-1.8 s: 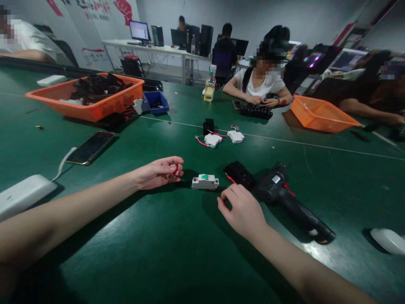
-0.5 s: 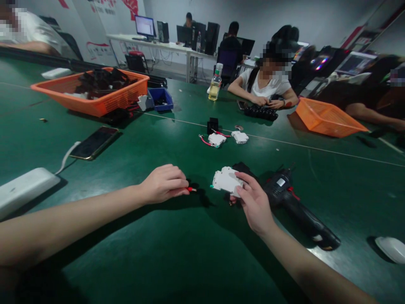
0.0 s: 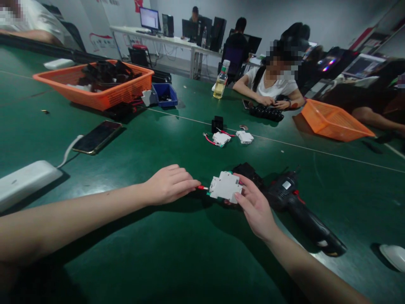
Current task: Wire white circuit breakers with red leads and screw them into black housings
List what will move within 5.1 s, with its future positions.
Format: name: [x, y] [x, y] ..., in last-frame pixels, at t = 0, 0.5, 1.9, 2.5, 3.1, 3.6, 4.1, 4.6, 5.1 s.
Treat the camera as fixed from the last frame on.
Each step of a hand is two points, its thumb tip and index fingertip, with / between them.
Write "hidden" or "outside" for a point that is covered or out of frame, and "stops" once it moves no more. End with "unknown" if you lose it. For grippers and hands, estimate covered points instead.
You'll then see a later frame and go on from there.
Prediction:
white circuit breaker with green switch: [225, 187] [224, 189] [213, 195] [210, 183] [210, 183] [209, 185] stops
red lead with ring terminal: [197, 187] [197, 190] [189, 190] [187, 181] stops
black cordless drill: [294, 204] [294, 204] [294, 204] [292, 201] [336, 211] [284, 240] [263, 237] stops
left hand: [191, 188]/[199, 186] [194, 192]/[194, 189] [198, 196]/[203, 191] [195, 186]/[197, 182] stops
right hand: [236, 192]/[234, 175] [233, 194]/[231, 180] [222, 208]/[219, 190] [288, 208]/[292, 202] [317, 207]/[306, 204] [288, 236]/[253, 227] [262, 236]/[240, 229] [257, 234]/[238, 230] [251, 236]/[235, 228]

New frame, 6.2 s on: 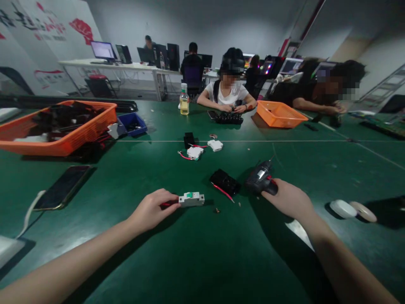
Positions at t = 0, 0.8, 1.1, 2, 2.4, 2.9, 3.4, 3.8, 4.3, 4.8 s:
red lead with ring terminal: [223, 192] [223, 192] [223, 192] [223, 192] [223, 192] [223, 192] [223, 192] [224, 194] [222, 204] [220, 203]
small brass screw: [216, 210] [216, 210] [216, 210] [216, 210] [216, 210] [217, 212] [225, 209] [231, 207] [240, 204] [240, 204]
left hand: [178, 205]/[181, 201] [178, 205]/[181, 199] [179, 206]/[181, 199] [178, 205]/[180, 198] [176, 203]/[179, 192] [185, 265]/[178, 265] [189, 285]/[173, 290] stops
right hand: [263, 190]/[271, 189] [224, 214]/[221, 205] [226, 218]/[221, 209] [228, 218]/[220, 209] [228, 218]/[220, 209] [227, 219]/[219, 211] [234, 210]/[235, 211] [235, 203]/[237, 202] [230, 225]/[230, 227] [229, 219]/[222, 213]

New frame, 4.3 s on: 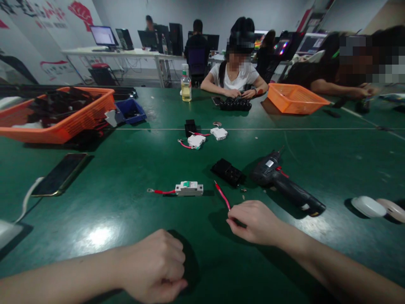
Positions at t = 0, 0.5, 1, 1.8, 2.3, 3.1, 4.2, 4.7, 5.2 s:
red lead with ring terminal: [223, 197] [221, 195] [226, 212] [229, 203] [229, 202] [226, 199] [221, 207] [221, 194] [225, 192]
left hand: [183, 280]/[165, 285] [184, 280]/[165, 285] [184, 281]/[164, 285] [183, 280]/[165, 285] [183, 279]/[164, 286] [183, 281]/[164, 285] [174, 217]/[180, 213] [171, 195]/[178, 188] [174, 197]/[181, 191]
right hand: [232, 220]/[232, 221] [231, 213]/[223, 206] [229, 215]/[241, 222] [230, 207]/[231, 206] [231, 206]/[228, 204] [230, 205]/[224, 197] [229, 212]/[224, 209] [229, 200]/[225, 197] [230, 199]/[225, 195]

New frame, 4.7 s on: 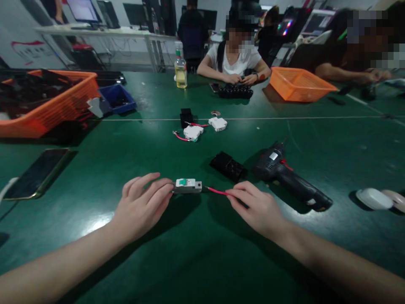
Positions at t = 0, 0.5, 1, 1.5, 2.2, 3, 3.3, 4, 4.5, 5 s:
red lead with ring terminal: [223, 193] [223, 192] [221, 190] [219, 191] [216, 191] [216, 192] [214, 191] [212, 186] [212, 193] [212, 194]
left hand: [166, 194]/[173, 186] [170, 196]/[177, 190] [167, 201]/[177, 192] [166, 201]/[179, 190] [166, 203]/[177, 193] [169, 205]/[175, 190] [168, 202]/[175, 191] [167, 199]/[176, 189] [167, 201]/[177, 192] [166, 203]/[176, 194]
right hand: [231, 198]/[226, 194] [233, 197]/[226, 193] [233, 193]/[225, 189] [233, 196]/[223, 190] [228, 196]/[220, 190] [224, 194]/[216, 189] [225, 195]/[215, 189] [218, 190]/[212, 186] [219, 196]/[214, 191] [218, 197]/[213, 191]

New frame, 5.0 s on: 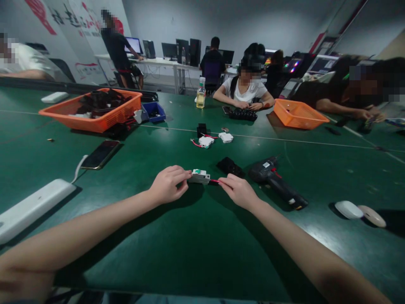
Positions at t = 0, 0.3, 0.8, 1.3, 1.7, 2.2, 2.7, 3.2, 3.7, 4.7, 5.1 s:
left hand: [186, 181]/[193, 177] [185, 181]/[193, 177] [186, 181]/[192, 175] [198, 219]/[192, 220] stops
right hand: [221, 183]/[217, 182] [220, 182]/[217, 179] [237, 175]/[236, 165] [264, 181]/[274, 181] stops

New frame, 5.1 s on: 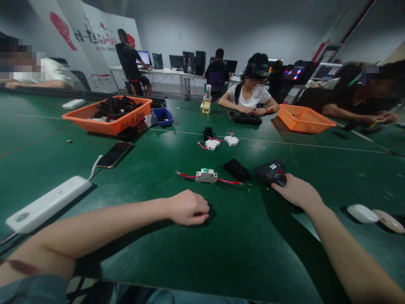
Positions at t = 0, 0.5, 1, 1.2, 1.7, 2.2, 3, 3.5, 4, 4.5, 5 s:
black cordless drill: [278, 179] [278, 179] [278, 178] [277, 178] [280, 177] [306, 183] [271, 178] [266, 180] stops
right hand: [271, 182]/[283, 182] [272, 182]/[282, 181] [271, 182]/[282, 182] [272, 182]/[282, 182] [274, 181]/[281, 183] [309, 185]/[288, 186] [266, 182]/[256, 185] [258, 183]/[250, 186] [258, 181]/[250, 185] [258, 180]/[253, 186] [256, 178]/[250, 187]

